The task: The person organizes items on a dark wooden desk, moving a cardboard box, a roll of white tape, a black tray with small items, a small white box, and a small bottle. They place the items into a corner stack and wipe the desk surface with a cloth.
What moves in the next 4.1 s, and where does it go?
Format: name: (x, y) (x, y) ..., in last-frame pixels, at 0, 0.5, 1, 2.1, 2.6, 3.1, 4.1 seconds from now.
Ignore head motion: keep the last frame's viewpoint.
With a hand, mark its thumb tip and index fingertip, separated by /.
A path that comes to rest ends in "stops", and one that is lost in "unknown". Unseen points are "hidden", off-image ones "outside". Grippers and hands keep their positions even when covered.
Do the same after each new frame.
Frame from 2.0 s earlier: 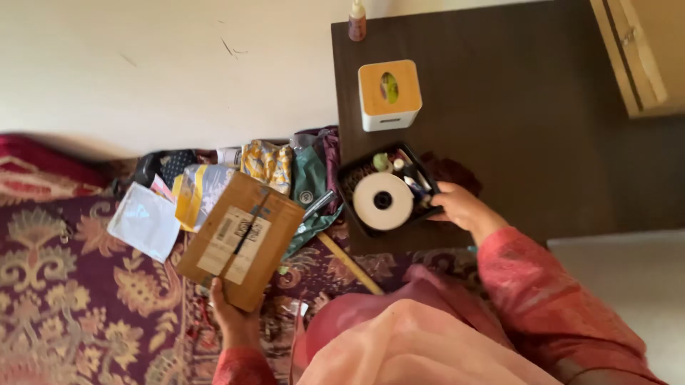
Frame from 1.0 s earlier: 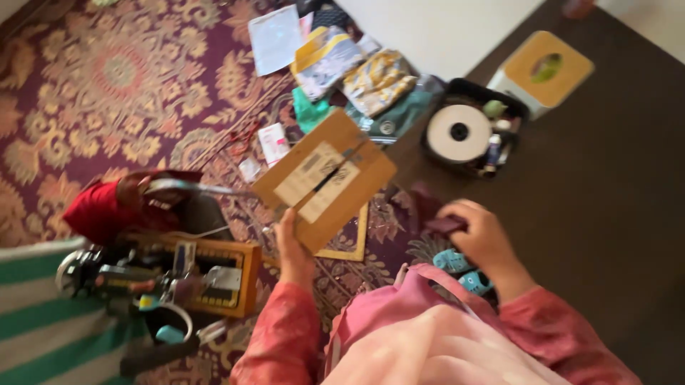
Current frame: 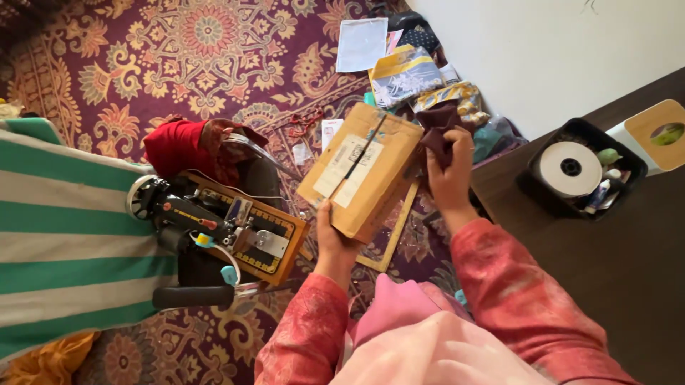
cardboard box with shipping label: (362, 171) (345, 175) (362, 208) (379, 230) (350, 212) (336, 179) (454, 214)
dark maroon cloth: (437, 128) (436, 191) (416, 160) (363, 147) (401, 114) (424, 206) (509, 306)
left hand: (326, 198)/(348, 196) (301, 206)/(323, 202) (308, 209)/(315, 205) (355, 231)/(327, 188) (323, 218)/(302, 188) (304, 193)/(294, 175) (424, 203)/(406, 167)
right hand: (433, 147)/(444, 134) (450, 177)/(461, 176) (390, 162)/(393, 140) (351, 159)/(349, 157) (398, 104)/(403, 101) (416, 171)/(418, 181) (506, 305)/(500, 271)

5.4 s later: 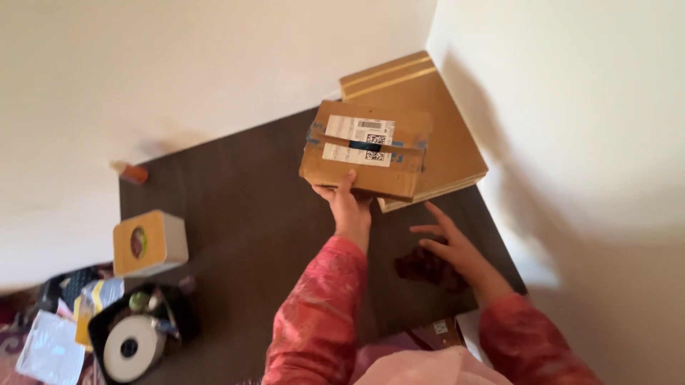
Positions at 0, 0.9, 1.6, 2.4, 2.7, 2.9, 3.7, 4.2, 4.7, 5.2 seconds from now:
cardboard box with shipping label: (367, 150) (391, 126) (390, 92) (396, 86) (403, 78) (403, 78) (403, 78) hidden hidden hidden
dark maroon cloth: (430, 267) (417, 202) (414, 164) (419, 162) (439, 176) (454, 215) (357, 310) (306, 325) (274, 311) (269, 320)
roll of white tape: (131, 349) (131, 349) (131, 349) (131, 349) (131, 349) (131, 349) (131, 349) (131, 349) (131, 349) (186, 318)
left hand: (356, 170)/(311, 183) (371, 168)/(339, 141) (374, 147)/(347, 124) (374, 145)/(353, 119) (370, 143)/(353, 119) (363, 184)/(351, 165) (288, 332)/(279, 319) (184, 339)/(172, 336) (215, 307)/(210, 294) (219, 294)/(184, 278)
right hand: (422, 244)/(427, 203) (421, 174)/(427, 177) (412, 127)/(432, 121) (415, 124)/(440, 110) (439, 144)/(458, 123) (453, 185)/(454, 180) (331, 294)/(347, 294) (285, 298)/(292, 299) (251, 286)/(260, 282) (242, 307)/(248, 291)

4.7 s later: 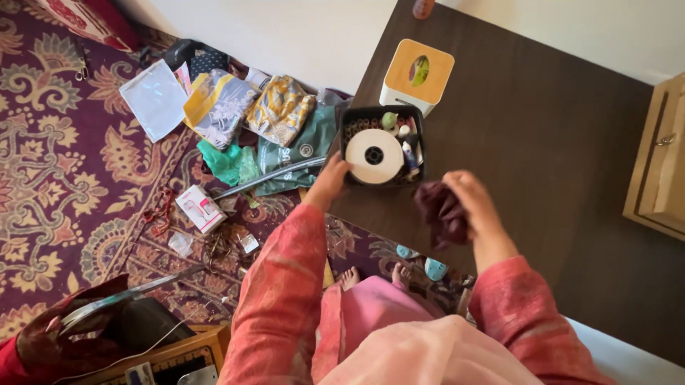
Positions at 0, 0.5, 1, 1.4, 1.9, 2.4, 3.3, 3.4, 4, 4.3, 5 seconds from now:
dark maroon cloth: (441, 213) (429, 216) (414, 210) (442, 199) (257, 230) (226, 257) (244, 196) (220, 235) (228, 170) (295, 269) (263, 223)
roll of white tape: (374, 156) (387, 159) (391, 169) (367, 168) (249, 214) (190, 264) (213, 272) (194, 285) (211, 287) (184, 287) (200, 287)
left hand: (353, 168)/(349, 154) (388, 160)/(368, 123) (395, 153)/(371, 142) (354, 157)/(344, 145) (265, 238)/(243, 220) (226, 268)/(195, 256) (226, 266)/(205, 251) (226, 264)/(203, 251) (224, 278)/(206, 265) (193, 282)/(179, 271) (200, 284)/(186, 271)
right hand: (445, 177)/(443, 179) (420, 187)/(423, 179) (412, 179)/(411, 174) (441, 156)/(440, 160) (288, 238)/(258, 233) (254, 263)/(237, 261) (233, 201)/(237, 179) (226, 237)/(219, 218) (228, 185)/(224, 164) (293, 271)/(288, 269) (279, 231)/(261, 222)

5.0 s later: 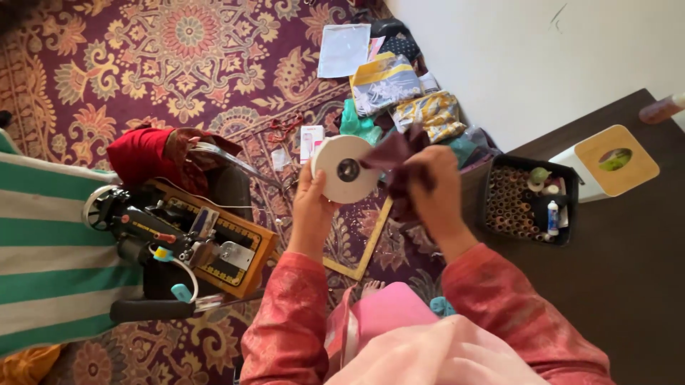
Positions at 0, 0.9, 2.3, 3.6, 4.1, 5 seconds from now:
dark maroon cloth: (401, 166) (383, 211) (390, 187) (449, 303) (495, 329) (499, 333)
roll of white tape: (346, 169) (357, 159) (379, 185) (393, 181) (511, 187) (512, 202)
left hand: (319, 172)/(315, 156) (332, 171)/(325, 150) (358, 176)/(388, 173) (357, 162)/(394, 160) (515, 204)/(511, 147) (502, 234)/(532, 179)
right hand: (405, 182)/(403, 164) (393, 215)/(393, 202) (397, 198)/(393, 186) (440, 274)/(437, 271) (502, 310)/(506, 305) (517, 299)/(511, 301)

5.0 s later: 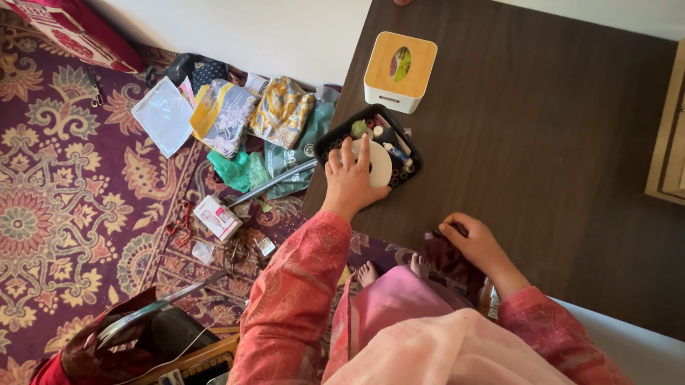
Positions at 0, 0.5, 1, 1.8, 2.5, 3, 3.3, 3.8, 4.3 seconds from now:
dark maroon cloth: (454, 262) (454, 263) (445, 240) (435, 149) (392, 174) (393, 191) (412, 189) (463, 184) (444, 160)
roll of white tape: (367, 165) (363, 171) (364, 169) (371, 187) (344, 162) (351, 166) (370, 161) (405, 174) (399, 142)
black tray with small items: (371, 153) (371, 153) (370, 160) (384, 174) (345, 149) (346, 150) (365, 142) (389, 166) (387, 151)
light green thread ball: (359, 128) (359, 128) (361, 131) (389, 137) (305, 158) (303, 166) (319, 158) (364, 209) (395, 187)
left hand: (385, 192)/(363, 135) (369, 177)/(336, 135) (359, 204)/(334, 180) (349, 218)/(350, 186) (350, 206)/(335, 187) (362, 204)/(322, 184) (385, 211)/(335, 189) (336, 152)/(318, 132) (347, 169)/(343, 164)
right hand: (442, 225)/(442, 228) (442, 224)/(443, 226) (433, 202)/(435, 190) (434, 131)/(431, 119) (408, 147)/(410, 133) (360, 181)/(392, 158) (389, 190)/(408, 156) (442, 175)/(432, 147) (439, 128)/(449, 120)

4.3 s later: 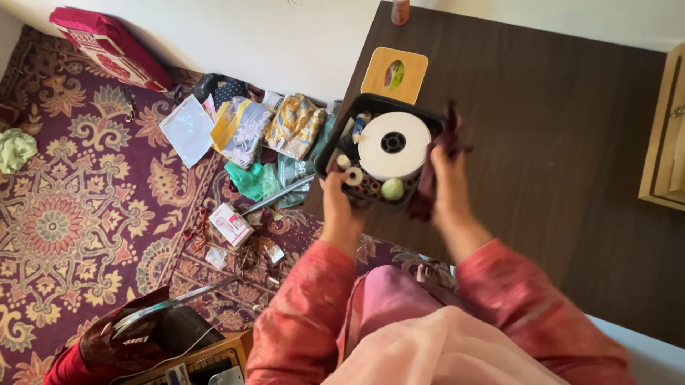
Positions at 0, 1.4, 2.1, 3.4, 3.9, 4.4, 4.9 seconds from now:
dark maroon cloth: (439, 163) (499, 291) (512, 287) (511, 262) (514, 273) stops
roll of white tape: (394, 144) (511, 197) (509, 187) stops
black tray with small items: (382, 153) (497, 200) (498, 192) stops
small purple packet: (410, 140) (410, 140) hidden hidden hidden hidden (500, 223)
light green thread ball: (393, 189) (498, 235) (496, 229) hidden hidden hidden (495, 218)
left hand: (348, 171)/(346, 168) (466, 227)/(440, 204) (393, 159)/(401, 137) (500, 231)/(512, 227) (500, 234)/(506, 230) (500, 235)/(504, 229) (497, 242)/(512, 218)
right hand: (431, 131)/(445, 125) (492, 248)/(494, 254) (512, 259)/(510, 257) (516, 250)/(520, 230) (520, 263)/(530, 236) stops

